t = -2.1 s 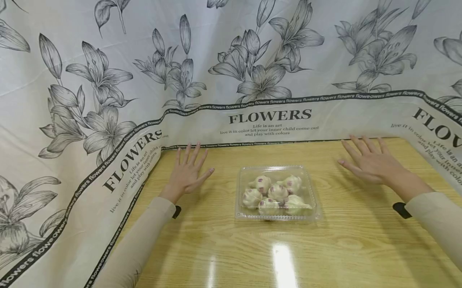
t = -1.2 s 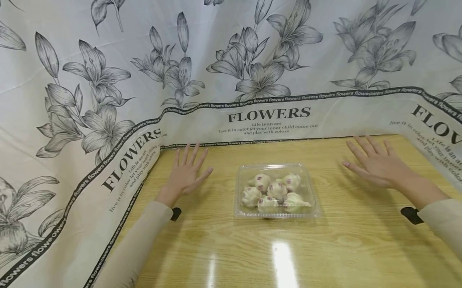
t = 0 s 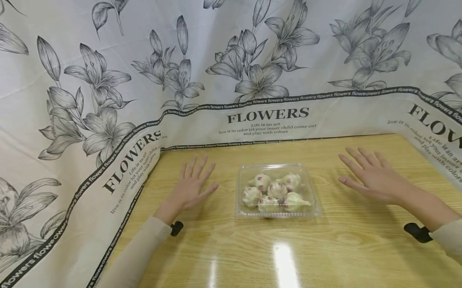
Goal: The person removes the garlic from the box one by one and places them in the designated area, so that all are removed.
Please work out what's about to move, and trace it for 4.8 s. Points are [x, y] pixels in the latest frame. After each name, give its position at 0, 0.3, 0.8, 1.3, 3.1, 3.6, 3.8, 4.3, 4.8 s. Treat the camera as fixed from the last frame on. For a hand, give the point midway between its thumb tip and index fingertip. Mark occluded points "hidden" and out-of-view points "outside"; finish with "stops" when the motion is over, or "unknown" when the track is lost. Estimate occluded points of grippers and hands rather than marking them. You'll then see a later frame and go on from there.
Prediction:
left hand: [227, 173] [231, 178] [235, 182] [235, 188] [248, 211] [247, 212] [248, 213] [247, 212] [248, 217]
right hand: [350, 165] [348, 169] [343, 176] [339, 187] unknown

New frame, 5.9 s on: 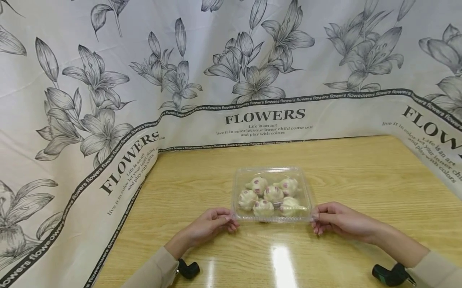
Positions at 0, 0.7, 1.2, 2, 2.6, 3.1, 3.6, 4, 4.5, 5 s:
left hand: [245, 218] [247, 218] [246, 221] [242, 211] [242, 198] [246, 197] unknown
right hand: [322, 220] [322, 220] [322, 221] [323, 209] [318, 193] [310, 186] [304, 186] [301, 188] [298, 190] [298, 190]

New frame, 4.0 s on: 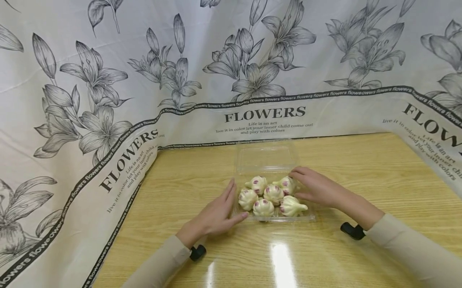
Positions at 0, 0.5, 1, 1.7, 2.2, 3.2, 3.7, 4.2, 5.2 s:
white garlic bulb with purple marks: [287, 185] [287, 186] [287, 187] [287, 184] [288, 181] [291, 172] [307, 163] [315, 158] [321, 156]
right hand: [301, 186] [298, 187] [298, 188] [297, 188] [297, 185] [301, 175] [316, 165] [324, 160] [327, 155]

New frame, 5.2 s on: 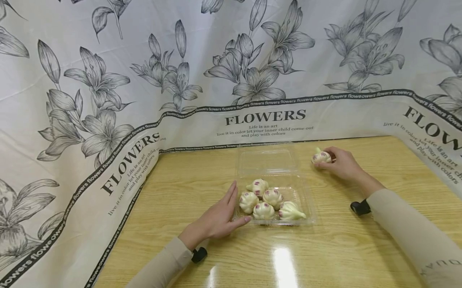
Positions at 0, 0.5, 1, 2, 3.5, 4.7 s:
right hand: [328, 158] [326, 156] [325, 154] [332, 156] [301, 185] [282, 197]

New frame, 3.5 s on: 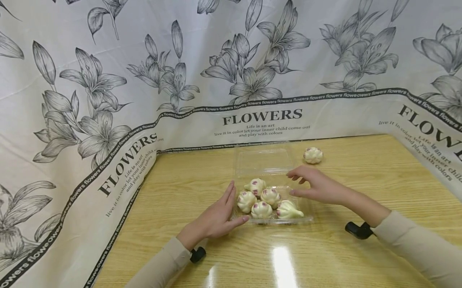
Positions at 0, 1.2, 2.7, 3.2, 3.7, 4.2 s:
white garlic bulb with purple marks: [270, 196] [270, 194] [276, 182] [281, 178] [293, 172] [306, 167]
right hand: [298, 184] [279, 195] [287, 185] [292, 178] [304, 174] [317, 168]

